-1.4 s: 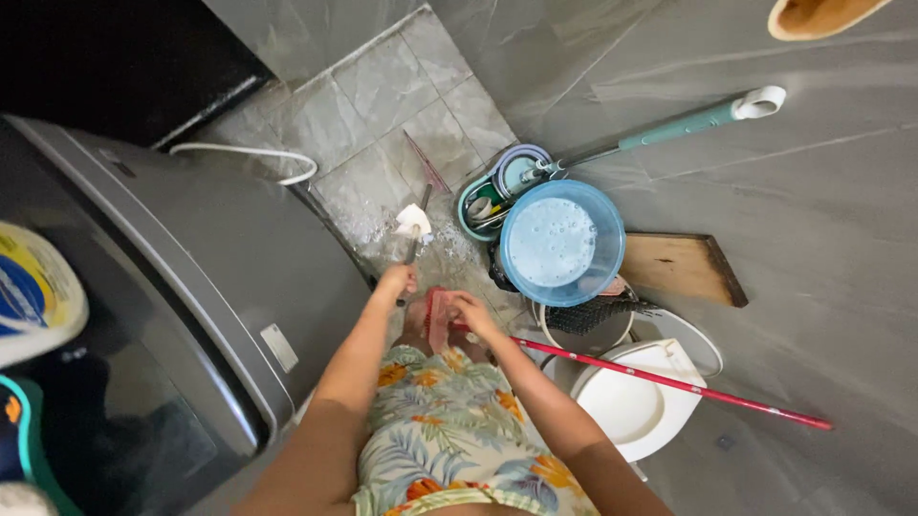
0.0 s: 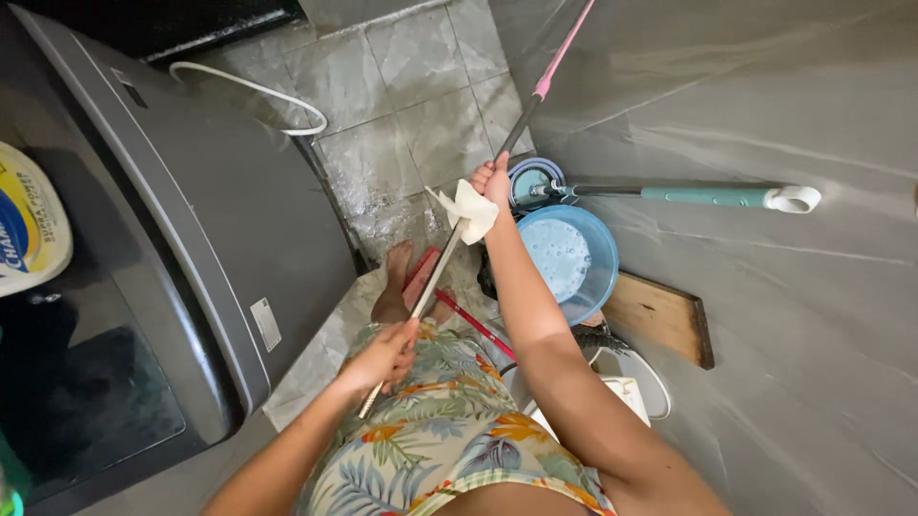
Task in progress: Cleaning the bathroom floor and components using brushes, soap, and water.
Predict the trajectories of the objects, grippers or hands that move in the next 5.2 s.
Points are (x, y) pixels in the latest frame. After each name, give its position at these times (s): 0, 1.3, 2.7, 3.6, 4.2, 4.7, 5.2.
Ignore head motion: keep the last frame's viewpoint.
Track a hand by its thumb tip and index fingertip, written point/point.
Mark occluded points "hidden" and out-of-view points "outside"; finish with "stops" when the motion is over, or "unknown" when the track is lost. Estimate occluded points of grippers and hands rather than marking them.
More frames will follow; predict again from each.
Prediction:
pink floor squeegee with metal handle and white rag: (469, 212) (544, 61) (446, 41) (497, 54) (549, 143) (551, 69) (508, 56)
left hand: (414, 321)/(412, 343) (532, 52)/(515, 10) (423, 4)/(418, 7) outside (533, 174)/(533, 187) (527, 107)/(525, 128) (481, 113)/(481, 124)
right hand: (508, 149)/(492, 165) (540, 45)/(540, 43) (496, 140)/(494, 127) (532, 179)/(557, 145) (539, 204)/(550, 185) (516, 109)/(529, 98) (475, 104)/(485, 95)

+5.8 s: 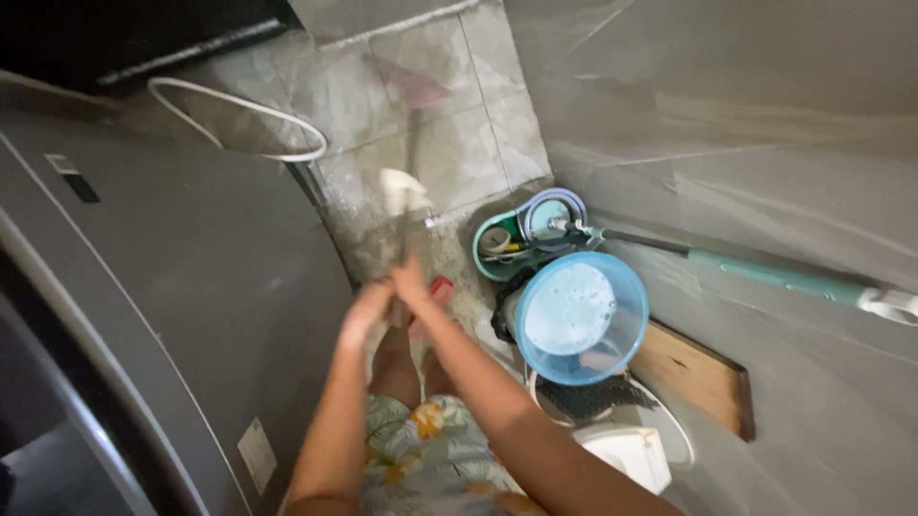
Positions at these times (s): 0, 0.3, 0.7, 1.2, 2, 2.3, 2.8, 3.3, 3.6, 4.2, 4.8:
pink floor squeegee with metal handle and white rag: (406, 193) (475, 186) (451, 136) (447, 227) (444, 264) (478, 155) (463, 147) (467, 161) (461, 161) (512, 221) (409, 294)
left hand: (393, 285)/(399, 292) (474, 229)/(480, 235) (475, 161)/(465, 159) (475, 236)/(454, 224) (466, 284)/(450, 270) (504, 179)/(489, 172) (499, 163)/(479, 160) (496, 177)/(477, 173) (488, 176)/(462, 170) (517, 246)/(501, 231) (409, 317)/(403, 302)
right hand: (390, 266)/(403, 244) (485, 257)/(491, 227) (484, 195)/(476, 173) (484, 277)/(475, 259) (475, 347)/(474, 336) (551, 267)/(540, 276) (546, 239)/(540, 254) (550, 254)/(546, 267) (543, 248)/(535, 257) (529, 343)/(514, 346) (395, 420)/(397, 415)

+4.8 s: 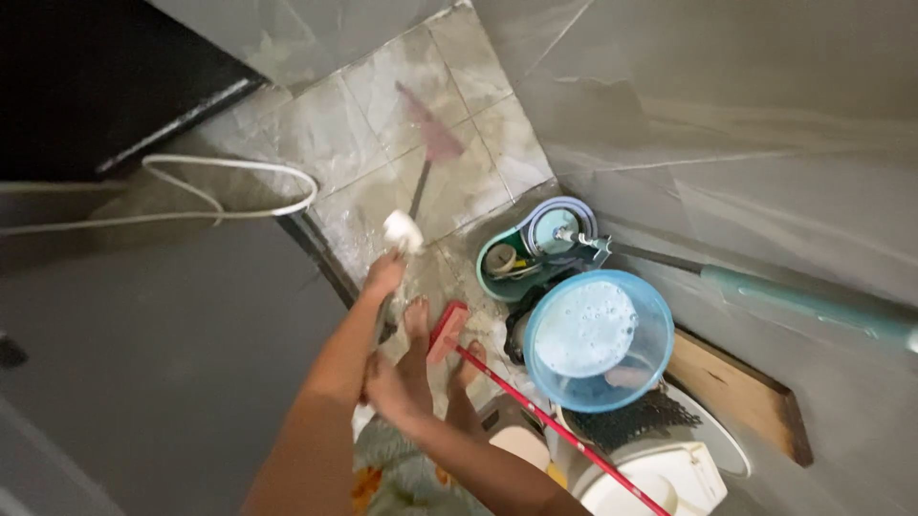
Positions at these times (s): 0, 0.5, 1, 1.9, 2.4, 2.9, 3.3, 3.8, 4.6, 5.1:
pink floor squeegee with metal handle and white rag: (403, 232) (508, 205) (374, 287) (437, 274) (525, 424) (506, 503) (513, 454) (505, 411) (497, 397) (484, 424)
beige plastic water dipper: hidden hidden hidden (443, 423) (443, 423) (443, 423) (443, 423) (440, 417) (456, 400) (468, 441)
left hand: (405, 260)/(401, 246) (499, 229)/(503, 214) (382, 301)/(375, 293) (424, 282)/(423, 284) (489, 424)/(476, 427) (492, 515)/(496, 490) (494, 462)/(504, 445) (486, 413)/(500, 403) (476, 399)/(490, 390) (453, 427)/(477, 415)
right hand: (372, 349)/(377, 348) (463, 300)/(443, 306) (343, 392)/(337, 402) (443, 397)/(439, 391) (425, 452)/(425, 449) outside outside (444, 433)/(435, 428) (456, 423)/(451, 415) (462, 473)/(452, 470)

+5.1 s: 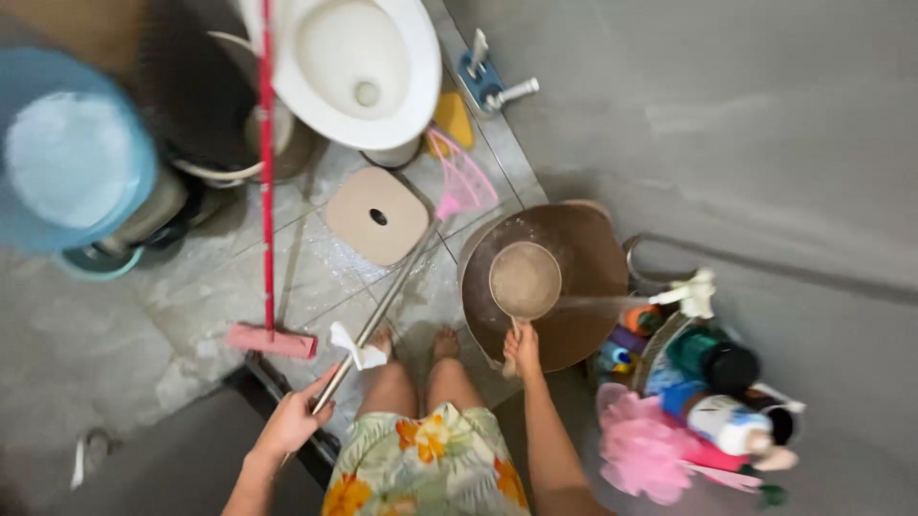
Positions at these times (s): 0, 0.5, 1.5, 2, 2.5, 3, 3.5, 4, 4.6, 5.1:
pink floor squeegee with metal handle and white rag: (357, 345) outside outside outside outside outside outside (26, 321) outside (19, 369)
red long-handled scrub brush: (267, 143) (267, 143) (267, 143) (267, 143) (267, 143) (267, 143) (301, 190) (188, 242) (30, 392) outside
beige plastic water dipper: (525, 281) (415, 292) (47, 280) (103, 309) (219, 305) (29, 292) (179, 303) (203, 307) (189, 304) (177, 275)
left hand: (331, 406)/(332, 364) outside outside outside outside outside outside (31, 343)/(51, 341) outside (39, 373)/(44, 369)
right hand: (519, 319)/(512, 333) (401, 366)/(406, 380) outside (24, 356)/(36, 363) (123, 333)/(121, 337) outside (80, 374)/(102, 371) (84, 375)/(110, 368) (89, 377)/(109, 371) (74, 355)/(95, 348)

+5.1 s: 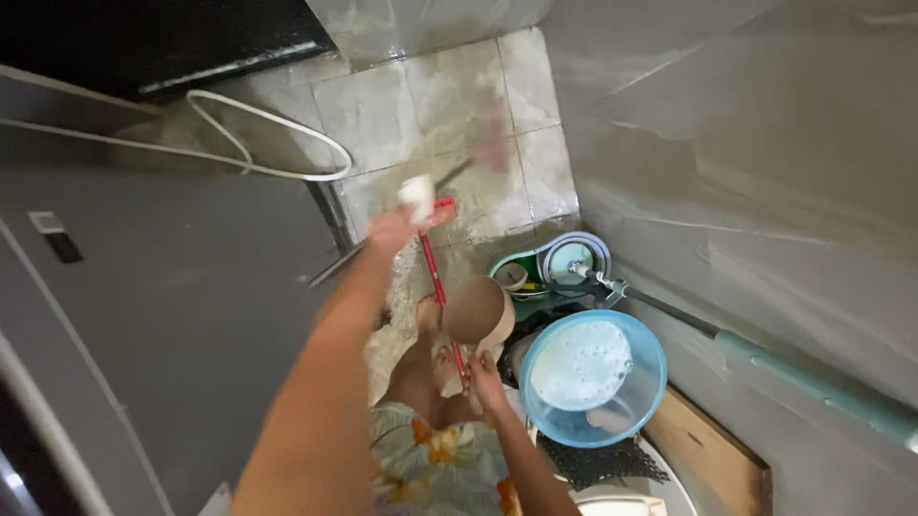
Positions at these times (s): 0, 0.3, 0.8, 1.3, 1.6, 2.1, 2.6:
pink floor squeegee with metal handle and white rag: (417, 196) (372, 213) (438, 151) (355, 198) (445, 175) (333, 196) (365, 232)
beige plastic water dipper: (478, 312) (470, 305) (474, 307) (475, 302) (482, 301) (488, 298) (476, 301)
left hand: (417, 223)/(413, 211) (371, 238)/(370, 226) (433, 191)/(434, 167) (351, 225)/(347, 231) (414, 202)/(418, 190) (331, 214)/(326, 210) (359, 251)/(359, 236)
right hand: (468, 355)/(470, 363) (463, 346)/(463, 349) (466, 347)/(468, 351) (466, 344)/(470, 348) (474, 339)/(477, 344) (479, 337)/(481, 343) (458, 332)/(461, 328)

